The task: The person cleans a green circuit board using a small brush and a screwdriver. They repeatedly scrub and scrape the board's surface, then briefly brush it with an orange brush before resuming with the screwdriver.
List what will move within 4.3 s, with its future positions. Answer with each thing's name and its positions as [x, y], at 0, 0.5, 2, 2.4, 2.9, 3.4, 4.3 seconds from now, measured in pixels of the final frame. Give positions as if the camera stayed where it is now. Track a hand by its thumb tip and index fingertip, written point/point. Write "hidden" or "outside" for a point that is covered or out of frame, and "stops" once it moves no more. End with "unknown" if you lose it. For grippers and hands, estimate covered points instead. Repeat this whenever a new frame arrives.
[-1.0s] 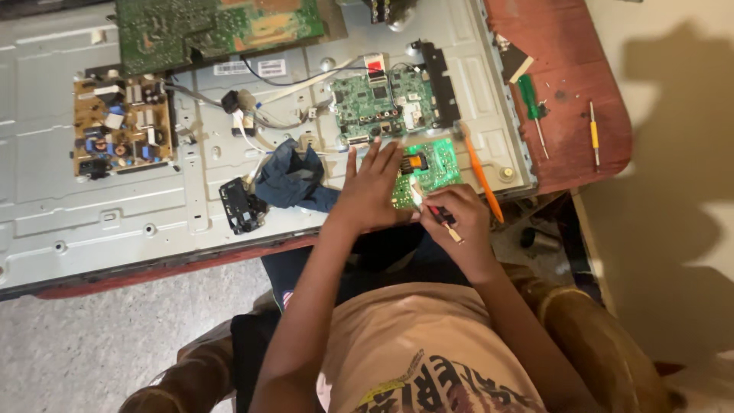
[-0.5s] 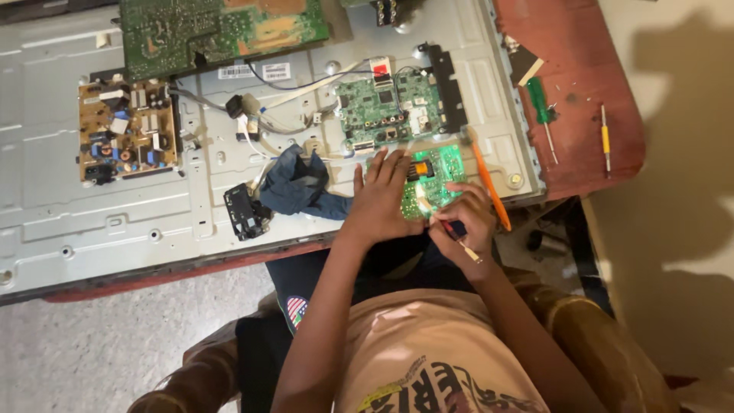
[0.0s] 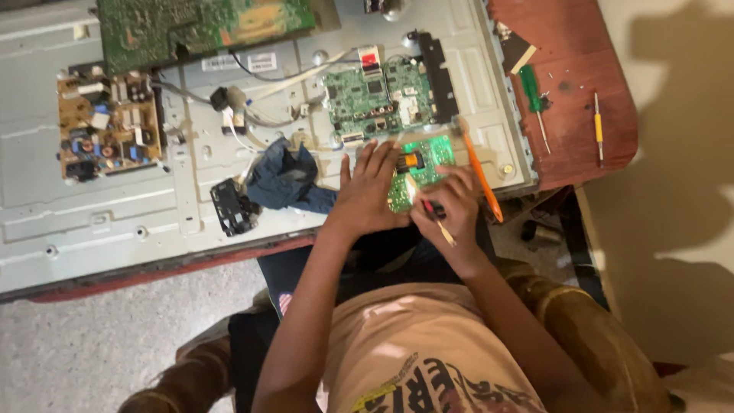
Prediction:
red and black handled metal scraper tool: [434, 215] [439, 237] [455, 228] [450, 230] [455, 240] [465, 249] [452, 237]
right hand: [420, 204]/[427, 202] [424, 223]/[434, 222] [440, 214]/[451, 213] [442, 219]/[449, 215] [446, 228]/[452, 223] [449, 234]/[457, 231] [432, 226]/[438, 220]

